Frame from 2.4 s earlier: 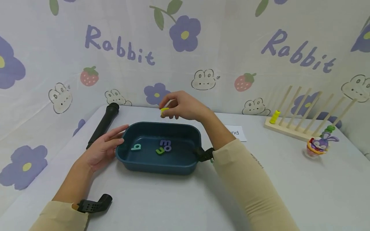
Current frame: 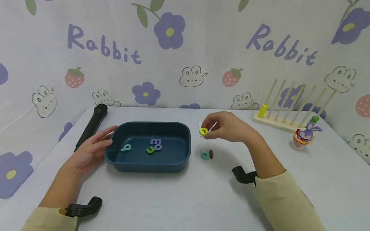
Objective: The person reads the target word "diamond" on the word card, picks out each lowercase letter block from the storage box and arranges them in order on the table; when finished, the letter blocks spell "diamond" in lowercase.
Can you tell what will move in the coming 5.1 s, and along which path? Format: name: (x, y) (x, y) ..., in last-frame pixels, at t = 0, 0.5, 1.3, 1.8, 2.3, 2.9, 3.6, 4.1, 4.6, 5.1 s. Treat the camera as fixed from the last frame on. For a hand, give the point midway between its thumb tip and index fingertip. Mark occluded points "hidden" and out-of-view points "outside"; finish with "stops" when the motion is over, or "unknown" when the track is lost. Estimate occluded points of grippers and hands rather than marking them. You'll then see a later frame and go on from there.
yellow letter a block: (204, 132) (211, 137) (217, 151) (216, 154) stops
right hand: (205, 132) (212, 137) (219, 149) (218, 152) (217, 152) (217, 151) (211, 137) (204, 130) (191, 127) (174, 120)

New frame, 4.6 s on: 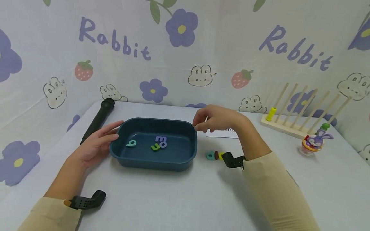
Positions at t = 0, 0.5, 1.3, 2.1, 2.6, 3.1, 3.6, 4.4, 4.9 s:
purple letter m block: (161, 139) (161, 139) (161, 139) (161, 139) (157, 143) (153, 141) (151, 142) (151, 138) (153, 131)
green letter n block: (156, 147) (156, 147) (156, 147) (156, 147) (155, 149) (151, 149) (149, 151) stops
right hand: (198, 127) (182, 119) (163, 124) (163, 138) (162, 143) (158, 140) (156, 140) (154, 135) (156, 129)

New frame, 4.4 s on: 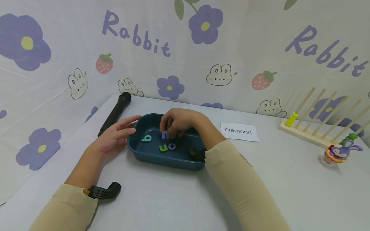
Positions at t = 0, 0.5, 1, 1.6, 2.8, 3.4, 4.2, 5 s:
purple letter m block: (166, 135) (169, 129) (175, 123) (186, 123) (208, 129) (231, 140) (254, 144) (253, 150)
right hand: (170, 133) (173, 126) (181, 121) (191, 120) (213, 130) (234, 140) (255, 144) (253, 149)

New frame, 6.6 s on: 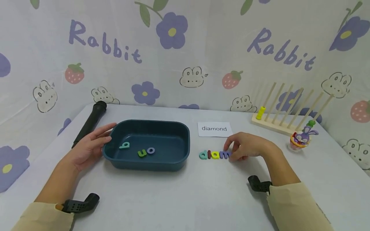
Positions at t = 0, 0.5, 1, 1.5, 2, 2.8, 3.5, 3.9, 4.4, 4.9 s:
purple letter o block: (151, 151) (151, 151) (151, 151) (151, 151) (151, 151) (151, 151) (151, 149) (150, 148) (149, 141) (152, 134)
right hand: (226, 151) (203, 138) (180, 128) (162, 124) (152, 128) (153, 145) (156, 147) (156, 146) (155, 141) (157, 134)

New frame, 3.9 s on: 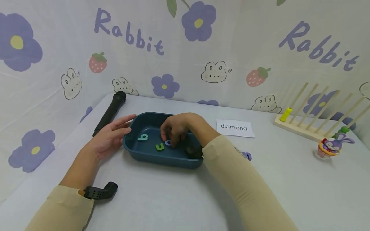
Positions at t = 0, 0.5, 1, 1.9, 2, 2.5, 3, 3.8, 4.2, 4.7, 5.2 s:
purple letter o block: (168, 143) (167, 136) (171, 129) (188, 121) (191, 121) (204, 121) (220, 127) (250, 138) (259, 142) (260, 146) (257, 155)
right hand: (174, 141) (173, 136) (176, 129) (191, 122) (194, 122) (206, 121) (221, 128) (247, 137) (255, 140) (257, 145) (254, 153)

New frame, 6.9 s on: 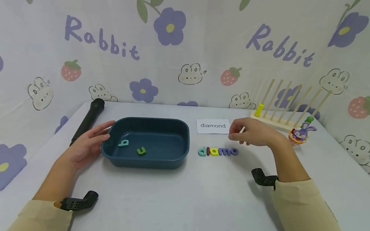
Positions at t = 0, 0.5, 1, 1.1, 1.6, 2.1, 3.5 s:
right hand: (229, 136) (218, 129) (203, 121) (200, 120) (183, 118) (164, 118) (146, 136)

